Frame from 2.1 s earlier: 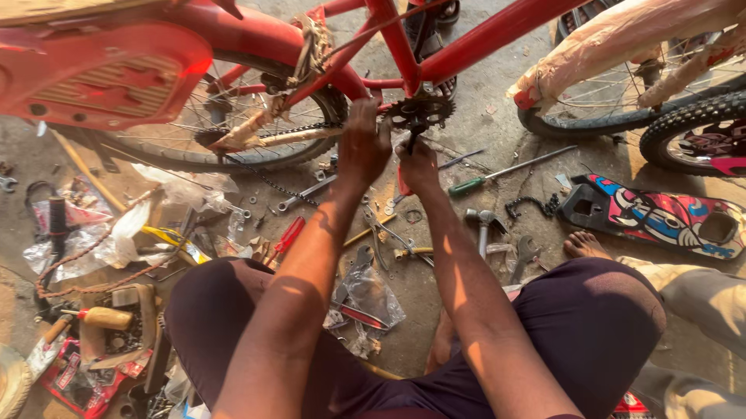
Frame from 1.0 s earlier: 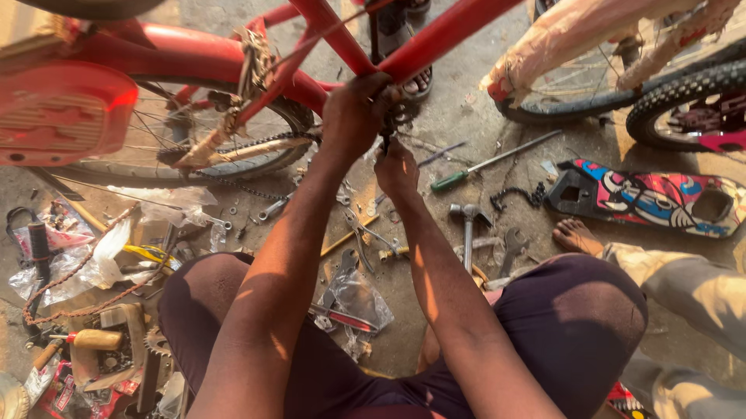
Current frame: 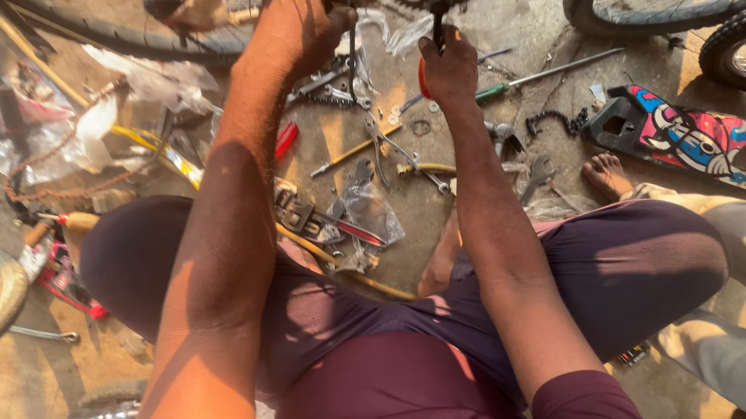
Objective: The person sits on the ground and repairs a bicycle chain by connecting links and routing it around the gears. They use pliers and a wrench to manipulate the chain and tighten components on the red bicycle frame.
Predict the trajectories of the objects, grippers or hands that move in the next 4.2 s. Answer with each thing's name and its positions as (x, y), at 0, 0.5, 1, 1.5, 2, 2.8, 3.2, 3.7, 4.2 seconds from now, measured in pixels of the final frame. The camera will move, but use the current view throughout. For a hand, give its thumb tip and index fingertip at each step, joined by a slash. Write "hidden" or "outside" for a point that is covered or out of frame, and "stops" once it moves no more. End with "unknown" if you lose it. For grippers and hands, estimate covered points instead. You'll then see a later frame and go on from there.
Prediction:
red bicycle: (239, 17) (215, 84) (325, 43) (325, 43) (325, 43) outside outside outside outside
large dark open-ended wrench: (534, 183) (534, 183) (534, 183) (542, 175) (571, 145) outside outside outside outside
crank and chainring with red pedal: (436, 23) (405, 23) (444, 5) stops
bicycle chain: (326, 99) (304, 109) (287, 116) (318, 110) (308, 104) (282, 95) stops
left hand: (347, 9)/(336, 6) (338, 69)/(323, 52) (352, 144)/(350, 140) (409, 128)/(406, 122) (408, 93)/(399, 84) outside outside outside outside
right hand: (421, 43)/(432, 41) (379, 84)/(385, 59) (445, 89)/(447, 80) (525, 174)/(529, 179) (560, 141)/(579, 141) outside outside outside outside

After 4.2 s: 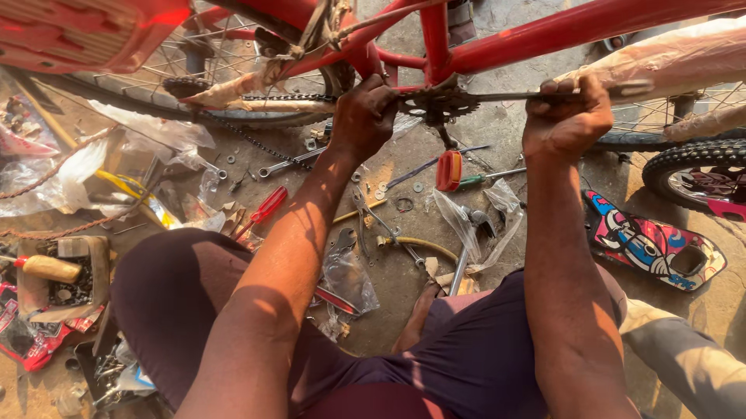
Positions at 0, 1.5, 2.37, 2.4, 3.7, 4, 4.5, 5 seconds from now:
red bicycle: (367, 56) (368, 59) (366, 67) (366, 64) (371, 59) (371, 59) (395, 28) (358, 54)
large dark open-ended wrench: (548, 94) (541, 100) (547, 102) (546, 97) (610, 137) (518, 184) (454, 222) (441, 153)
crank and chainring with red pedal: (438, 116) (438, 116) (438, 116) (438, 116) (436, 112) (424, 112) (432, 102) (418, 116)
left hand: (399, 98)/(397, 96) (397, 100)/(395, 96) (398, 101)/(398, 94) (397, 101)/(397, 85) (440, 170)/(430, 157) (444, 158)/(430, 146) (428, 72)/(425, 70) (433, 75)/(426, 74)
right hand: (600, 76)/(585, 79) (576, 73)/(571, 76) (567, 70)/(569, 70) (564, 69)/(568, 67) (557, 109)/(568, 94) (527, 182)/(519, 160) (459, 249)/(463, 238) (450, 165)/(446, 165)

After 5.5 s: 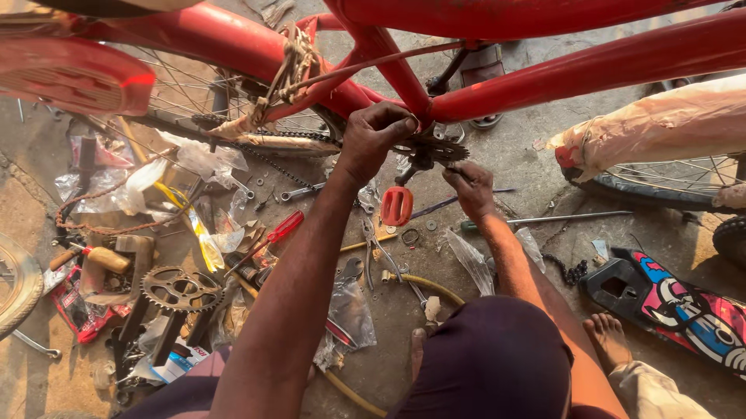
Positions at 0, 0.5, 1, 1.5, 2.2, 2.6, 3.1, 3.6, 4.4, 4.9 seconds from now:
red bicycle: (367, 99) (370, 92) (362, 102) (357, 103) (347, 115) stops
large dark open-ended wrench: (452, 169) (445, 168) hidden hidden (518, 221) (564, 168) (526, 164) (498, 160) (496, 160) (542, 158)
crank and chainring with red pedal: (422, 157) (422, 157) (423, 159) (428, 157) (445, 156) (447, 152) (445, 157) (445, 156) (446, 157) (444, 167)
left hand: (411, 123)/(413, 120) (393, 125)/(393, 120) (392, 151)/(389, 133) (393, 155)/(391, 134) (429, 235)/(421, 218) (428, 219)/(413, 209) (413, 207)/(402, 176) (422, 204)/(414, 175) (429, 209)/(419, 178) (448, 221)/(430, 185)
right hand: (449, 173)/(448, 176) (436, 166)/(435, 166) (421, 170)/(413, 161) (432, 164)/(427, 161) (531, 234)/(526, 221) (551, 193)/(566, 177) (529, 176)/(534, 172) (500, 167)/(502, 156) (504, 170)/(514, 172) (501, 169)/(505, 163)

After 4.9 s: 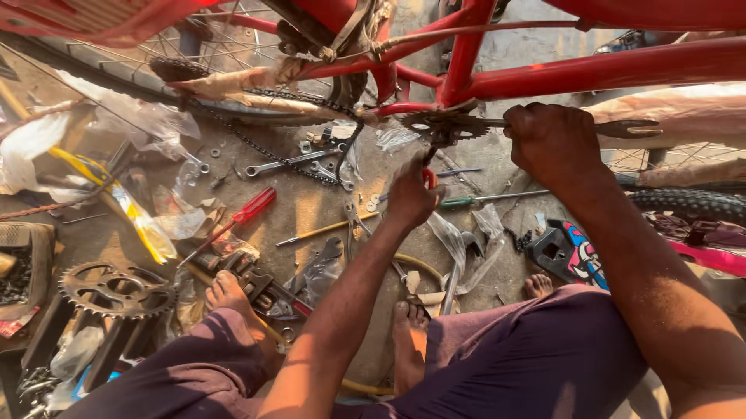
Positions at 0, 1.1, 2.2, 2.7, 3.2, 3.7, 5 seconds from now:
large dark open-ended wrench: (554, 126) (546, 126) (534, 108) (564, 119) (464, 165) (361, 163) (403, 151)
crank and chainring with red pedal: (441, 134) (446, 127) stops
left hand: (443, 186)/(423, 151) (407, 141)/(410, 118) (422, 127)/(443, 92) (409, 129)/(407, 104) (477, 213)/(481, 208) (364, 167)/(362, 161) (399, 150)/(403, 147)
right hand: (513, 135)/(517, 130) (533, 137)/(530, 127) (528, 111)/(527, 108) (575, 132)/(573, 122) (472, 189)/(468, 180) (495, 118)/(502, 103) (473, 140)/(472, 130)

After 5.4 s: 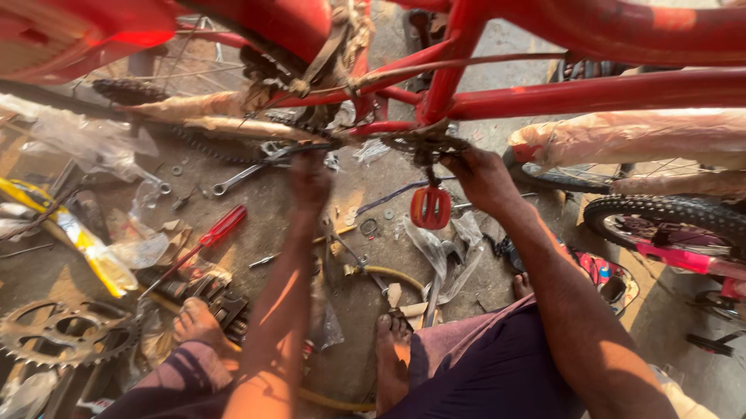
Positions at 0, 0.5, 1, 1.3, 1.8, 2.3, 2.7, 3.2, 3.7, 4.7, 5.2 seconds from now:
large dark open-ended wrench: (305, 149) (354, 155) (329, 146) (325, 146) (327, 156) (339, 143) (340, 140) (363, 141) (352, 136) (339, 142) (331, 135)
left hand: (322, 151)/(325, 147) (357, 158)/(363, 149) (324, 157)/(332, 143) (319, 158)/(328, 146) (317, 166)/(328, 153) (335, 154)/(344, 152) (338, 155)/(350, 146) (358, 148)/(363, 137) (350, 143)/(355, 144) (352, 150)/(347, 142) (348, 142)/(347, 137)
right hand: (446, 159)/(444, 148) (446, 157)/(445, 151) (448, 159)/(444, 152) (447, 159)/(444, 152) (447, 158)/(442, 145) (447, 156)/(442, 146) (447, 156)/(442, 141) (447, 157)/(440, 135) (442, 159)/(439, 162) (431, 183)/(429, 180) (434, 179)/(432, 176)

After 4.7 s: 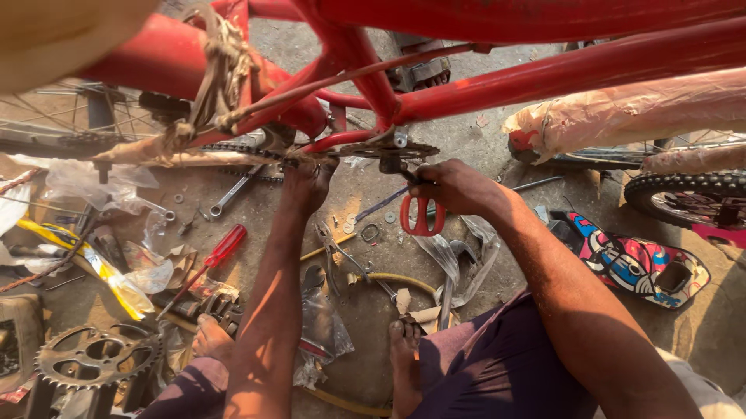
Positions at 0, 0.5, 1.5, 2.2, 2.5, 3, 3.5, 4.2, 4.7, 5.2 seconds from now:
red bicycle: (321, 111) (321, 111) (321, 111) (321, 111) (321, 111) (321, 111) (321, 111) (296, 101) (302, 104) (298, 99)
large dark open-ended wrench: (317, 155) (310, 148) (311, 154) (358, 148) (328, 153) (326, 154) (351, 147) (367, 148) (434, 163) (370, 139)
left hand: (331, 161)/(326, 153) (328, 153)/(328, 146) (336, 159)/(331, 148) (367, 153)/(368, 152) (351, 157)/(349, 152) (349, 159)/(347, 159) (361, 156)/(362, 158) (373, 152)/(379, 144) (438, 162)/(444, 153) (385, 153)/(379, 143)
right hand: (412, 191)/(413, 186) (415, 187)/(416, 182) (412, 191)/(410, 185) (437, 184)/(435, 177) (435, 194)/(428, 181) (428, 188)/(425, 181) (436, 185)/(439, 180) (512, 88)/(530, 43) (493, 92)/(507, 66) (434, 133)/(443, 121)

